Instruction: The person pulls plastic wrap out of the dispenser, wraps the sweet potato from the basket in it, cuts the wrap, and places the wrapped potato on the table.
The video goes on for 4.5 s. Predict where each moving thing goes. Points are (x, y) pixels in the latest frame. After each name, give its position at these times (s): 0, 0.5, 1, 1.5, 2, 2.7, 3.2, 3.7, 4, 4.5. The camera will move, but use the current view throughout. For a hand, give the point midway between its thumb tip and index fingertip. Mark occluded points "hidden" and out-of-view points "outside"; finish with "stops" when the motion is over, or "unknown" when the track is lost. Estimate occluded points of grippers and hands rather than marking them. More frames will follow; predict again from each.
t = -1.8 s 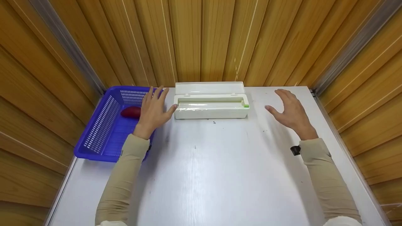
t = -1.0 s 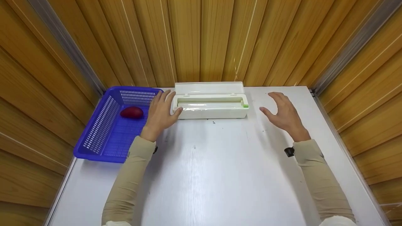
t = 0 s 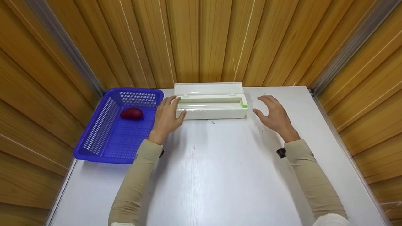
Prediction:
right hand: (259, 106) (254, 109) (250, 111) (247, 111) (245, 112) (242, 112) stops

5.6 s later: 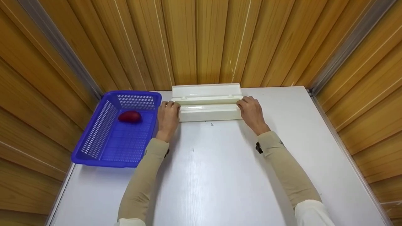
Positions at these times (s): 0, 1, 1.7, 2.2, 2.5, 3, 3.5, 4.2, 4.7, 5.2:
left hand: (182, 109) (181, 107) (181, 105) (181, 103) (181, 103) (180, 102) (181, 102) stops
right hand: (241, 106) (242, 104) (243, 103) (243, 101) (244, 100) (244, 100) (244, 99) stops

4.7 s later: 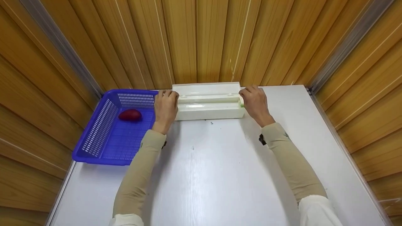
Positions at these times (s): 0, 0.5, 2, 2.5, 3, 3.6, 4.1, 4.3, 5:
left hand: (180, 98) (180, 97) (179, 94) (179, 93) (179, 91) (179, 90) (179, 88) (178, 88) (177, 85)
right hand: (245, 96) (245, 95) (246, 90) (246, 89) (247, 89) (247, 88) (248, 86) (248, 85) (249, 82)

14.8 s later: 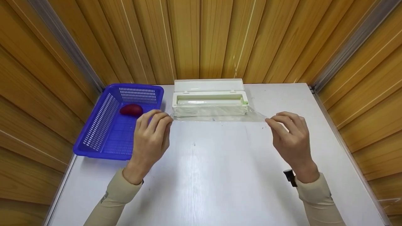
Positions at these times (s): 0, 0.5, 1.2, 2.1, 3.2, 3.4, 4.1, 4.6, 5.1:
clear plastic wrap sheet: (214, 113) (214, 121) (214, 128) (212, 133) (211, 135) (211, 135) (211, 136) stops
left hand: (174, 123) (175, 133) (176, 147) (177, 158) (179, 161) (179, 162) (178, 164) (177, 167) (177, 169)
right hand: (271, 123) (271, 135) (265, 148) (257, 158) (253, 162) (252, 162) (251, 165) (249, 166) (247, 168)

